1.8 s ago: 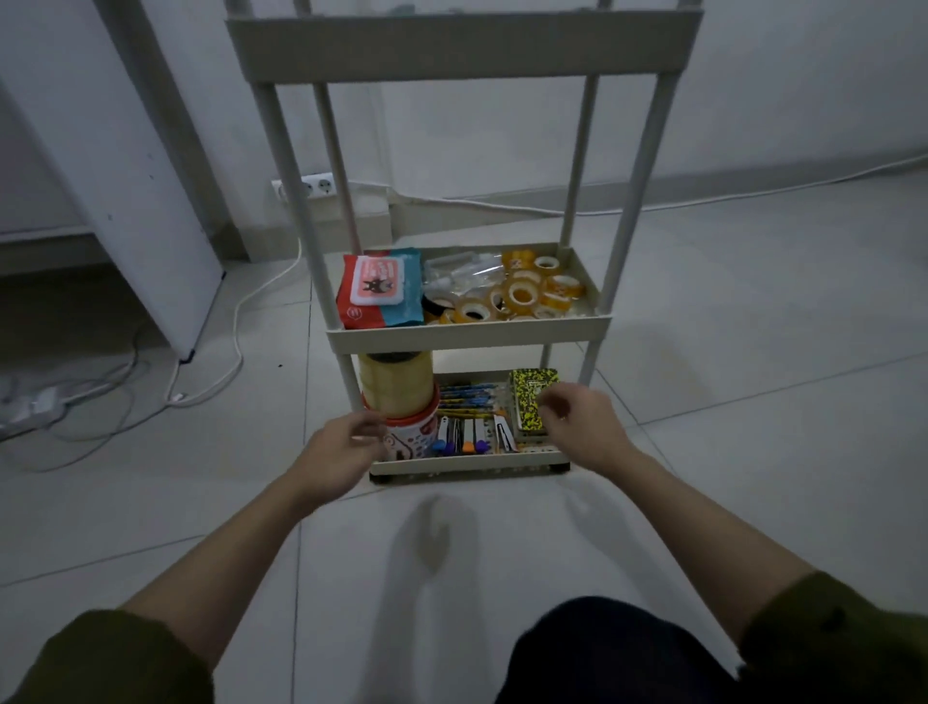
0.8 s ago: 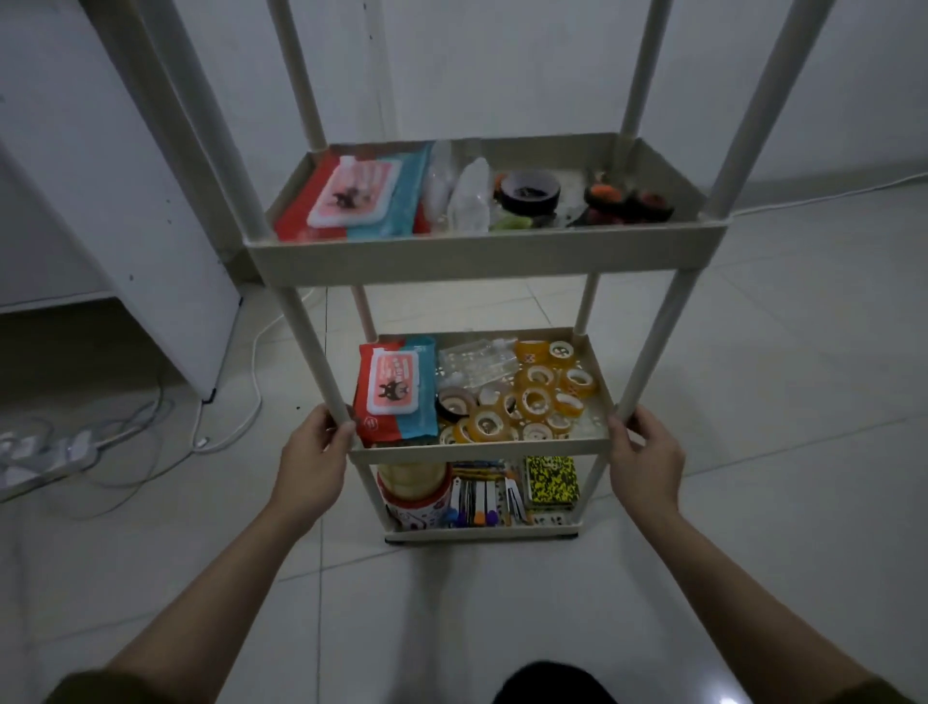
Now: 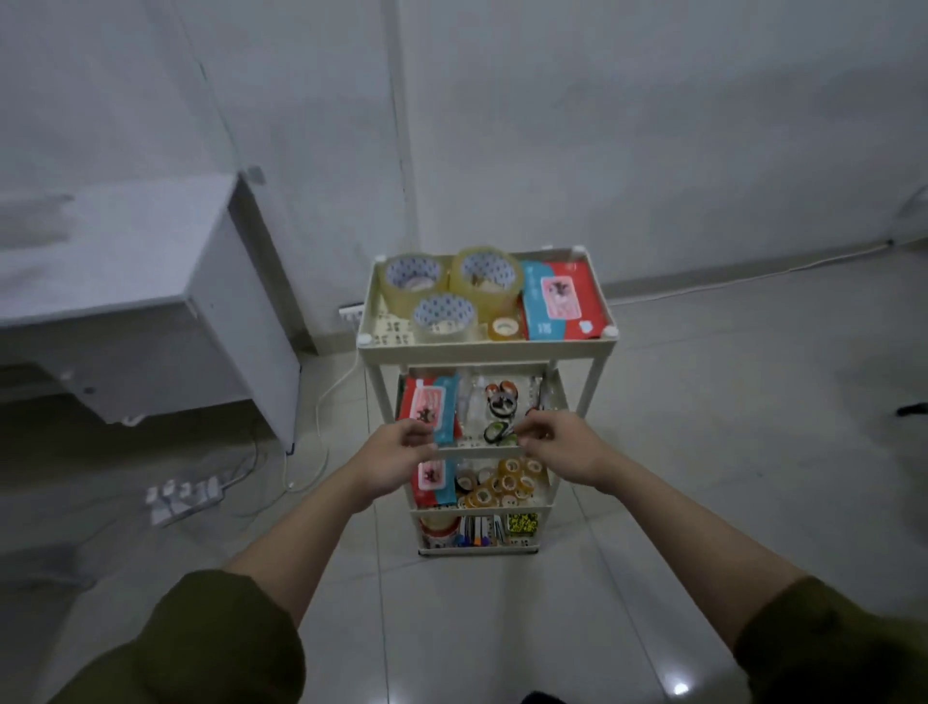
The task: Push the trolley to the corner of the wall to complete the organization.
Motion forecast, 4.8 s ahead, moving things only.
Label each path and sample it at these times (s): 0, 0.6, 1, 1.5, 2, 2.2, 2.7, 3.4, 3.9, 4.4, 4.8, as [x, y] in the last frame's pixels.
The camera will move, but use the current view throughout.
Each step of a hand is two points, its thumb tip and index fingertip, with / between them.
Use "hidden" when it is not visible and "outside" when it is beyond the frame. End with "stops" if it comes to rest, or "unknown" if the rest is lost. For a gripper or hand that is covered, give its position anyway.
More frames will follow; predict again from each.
white four-tier trolley: [481, 406] [481, 406] [484, 378] [487, 370] [483, 365] [484, 359] [495, 346] [500, 340] [490, 360] [492, 361] [496, 347]
left hand: [435, 447]/[435, 430] [426, 318]/[424, 298] [400, 322]/[378, 302] [392, 305]/[382, 286] [393, 312]/[383, 289] [399, 309]/[386, 285] [414, 290]/[406, 266] [442, 272]/[415, 256] [449, 339]/[406, 288] [444, 345]/[404, 287] [452, 323]/[415, 268]
right hand: [523, 438]/[512, 430] [505, 315]/[497, 294] [560, 307]/[569, 281] [567, 318]/[591, 292] [563, 306]/[580, 280] [563, 300]/[579, 275] [575, 282]/[588, 262] [568, 285]/[585, 262] [559, 328]/[582, 283] [561, 334]/[581, 289] [564, 323]/[587, 277]

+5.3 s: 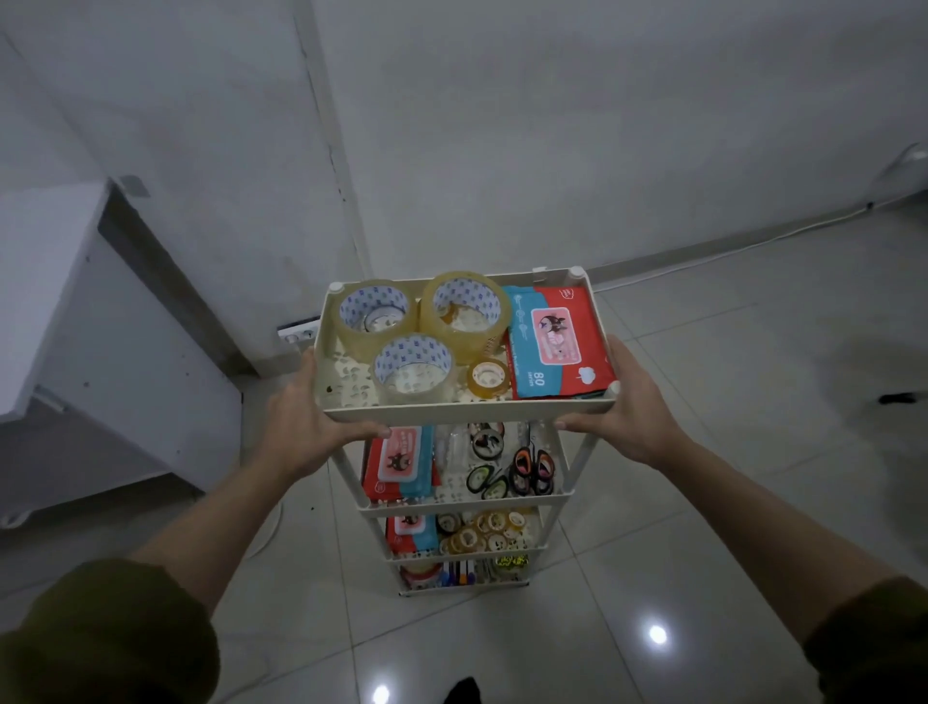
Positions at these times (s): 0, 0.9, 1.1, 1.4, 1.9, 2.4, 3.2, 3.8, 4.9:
white four-tier trolley: [461, 428] [489, 466] [488, 466] [482, 451] [489, 423] [485, 388] [452, 367] [444, 396] [436, 410]
left hand: [392, 429]/[343, 346] [446, 468]/[360, 427] [365, 429]/[336, 435] [334, 428]/[339, 430] [344, 367]/[362, 375] [358, 314]/[376, 326] [329, 301]/[349, 318] [347, 343]/[323, 327] [357, 359]/[323, 336]
right hand: [551, 415]/[576, 342] [583, 420]/[586, 338] [573, 379]/[581, 337] [594, 312]/[586, 335] [619, 324]/[607, 343] [613, 304]/[604, 317] [574, 281]/[565, 298] [552, 316]/[559, 299] [545, 354]/[545, 351]

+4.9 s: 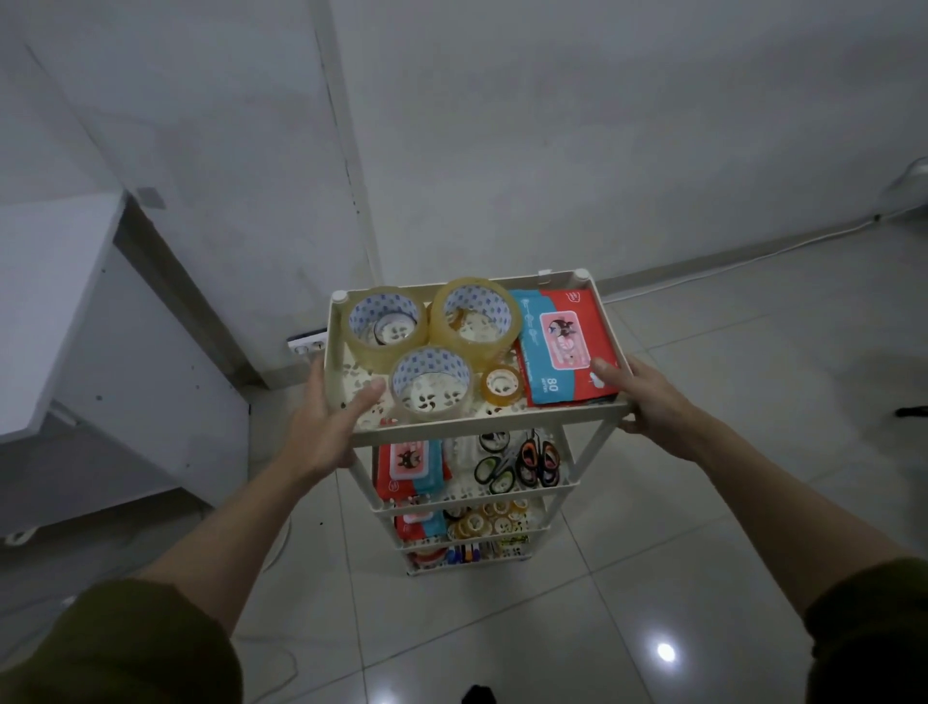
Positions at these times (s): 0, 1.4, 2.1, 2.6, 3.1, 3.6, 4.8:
white four-tier trolley: [470, 428] [510, 341] [529, 297] [524, 269] [494, 241] [486, 218] [484, 221]
left hand: [392, 376]/[352, 351] [387, 288]/[418, 302] [419, 247]/[446, 259] [418, 226]/[440, 238] [394, 199]/[419, 213] [393, 185]/[416, 195] [389, 181]/[403, 209]
right hand: [582, 370]/[579, 366] [616, 266]/[601, 281] [625, 230]/[610, 243] [618, 204]/[604, 218] [585, 183]/[573, 194] [572, 168]/[561, 176] [561, 162]/[556, 194]

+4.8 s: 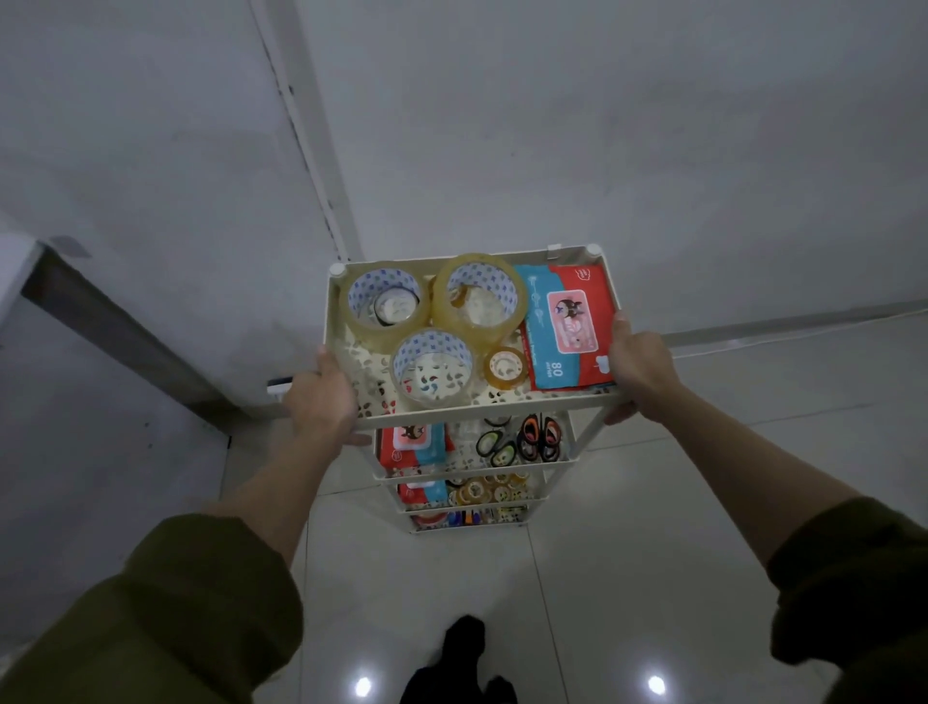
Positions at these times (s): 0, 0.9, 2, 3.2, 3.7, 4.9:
white four-tier trolley: [473, 399] [493, 334] [512, 232] [511, 227] [496, 229] [497, 268]
left hand: [323, 336]/[349, 366] [367, 271]/[393, 309] [399, 192]/[418, 228] [395, 180]/[399, 217] [379, 178]/[382, 219] [423, 287]/[427, 292]
right hand: [614, 310]/[599, 346] [629, 258]/[612, 293] [617, 161]/[605, 198] [613, 173]/[586, 201] [595, 175]/[569, 209] [582, 252]/[577, 259]

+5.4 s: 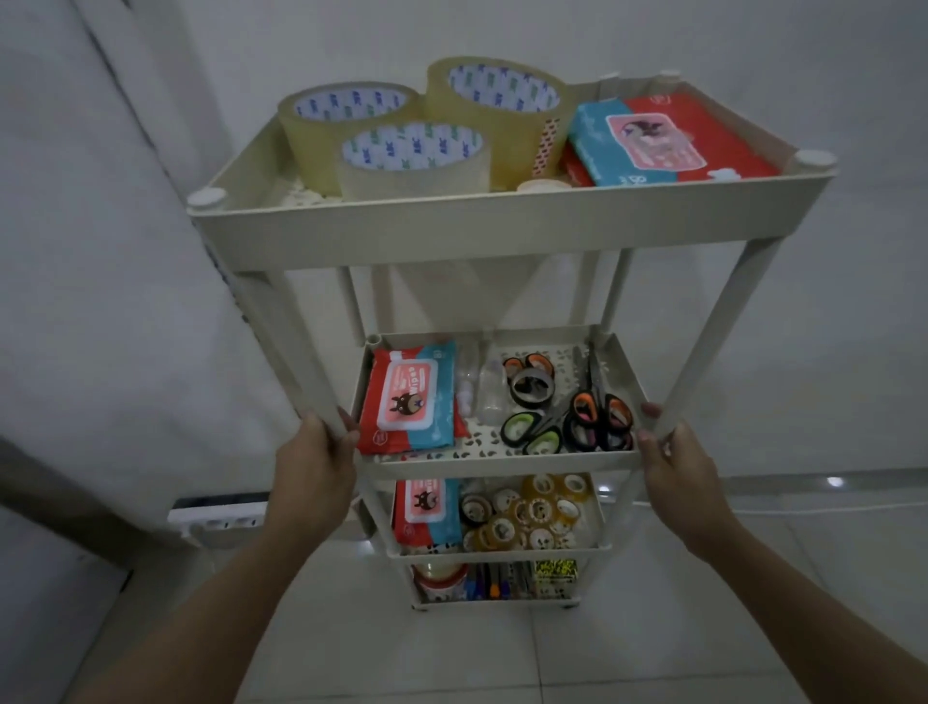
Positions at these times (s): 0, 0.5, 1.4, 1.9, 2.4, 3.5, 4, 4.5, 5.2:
white four-tier trolley: [496, 370] [430, 369] [433, 389] [440, 360] [432, 362] [436, 401] [445, 435] [444, 446] [437, 471]
left hand: [356, 423]/[355, 424] [274, 427]/[274, 427] [314, 485]/[296, 450] [331, 521]/[332, 516] [342, 540]/[342, 536] [364, 574]/[357, 565] [355, 571]/[358, 572] [371, 605]/[363, 593] [439, 619]/[447, 615]
right hand: [641, 426]/[639, 403] [564, 421]/[564, 428] [542, 485]/[545, 486] [535, 510]/[539, 505] [536, 517]/[548, 498] [518, 567]/[530, 540] [534, 569]/[537, 564] [531, 579]/[532, 571] [529, 588]/[526, 583]

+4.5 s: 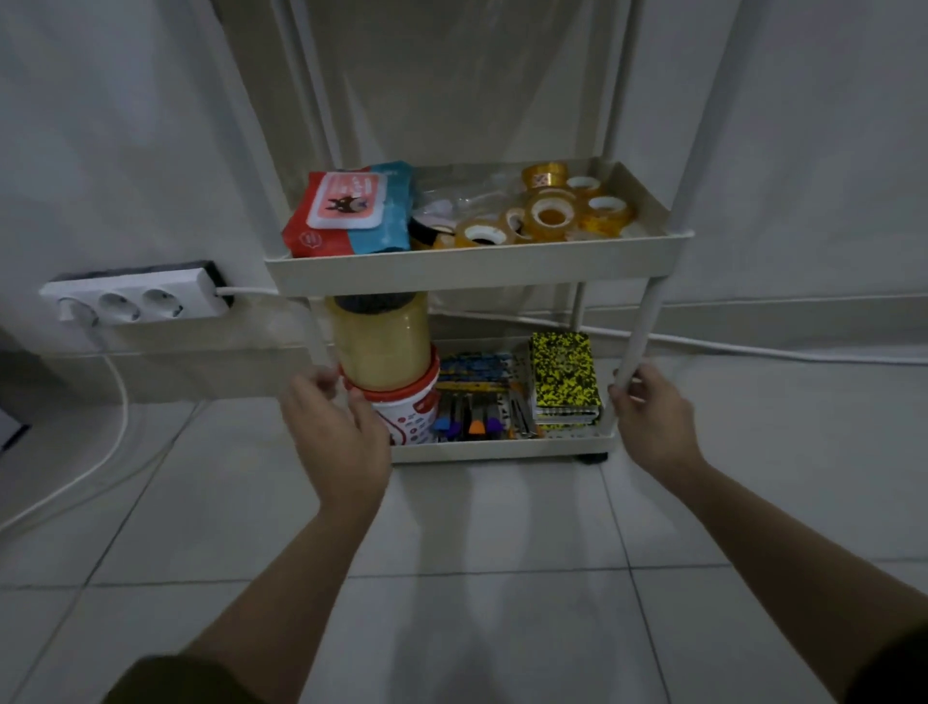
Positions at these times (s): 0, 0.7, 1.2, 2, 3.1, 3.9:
white four-tier trolley: [471, 196] [458, 243] stops
left hand: [347, 394]/[332, 373] [462, 467]/[474, 461] [610, 471]/[603, 449] [619, 444]/[613, 430] [281, 466]/[280, 449] [251, 553]/[234, 494]
right hand: [617, 386]/[616, 379] [608, 412]/[602, 410] [701, 498]/[691, 472] [705, 527]/[701, 504] [379, 460]/[356, 451] [394, 491]/[371, 463]

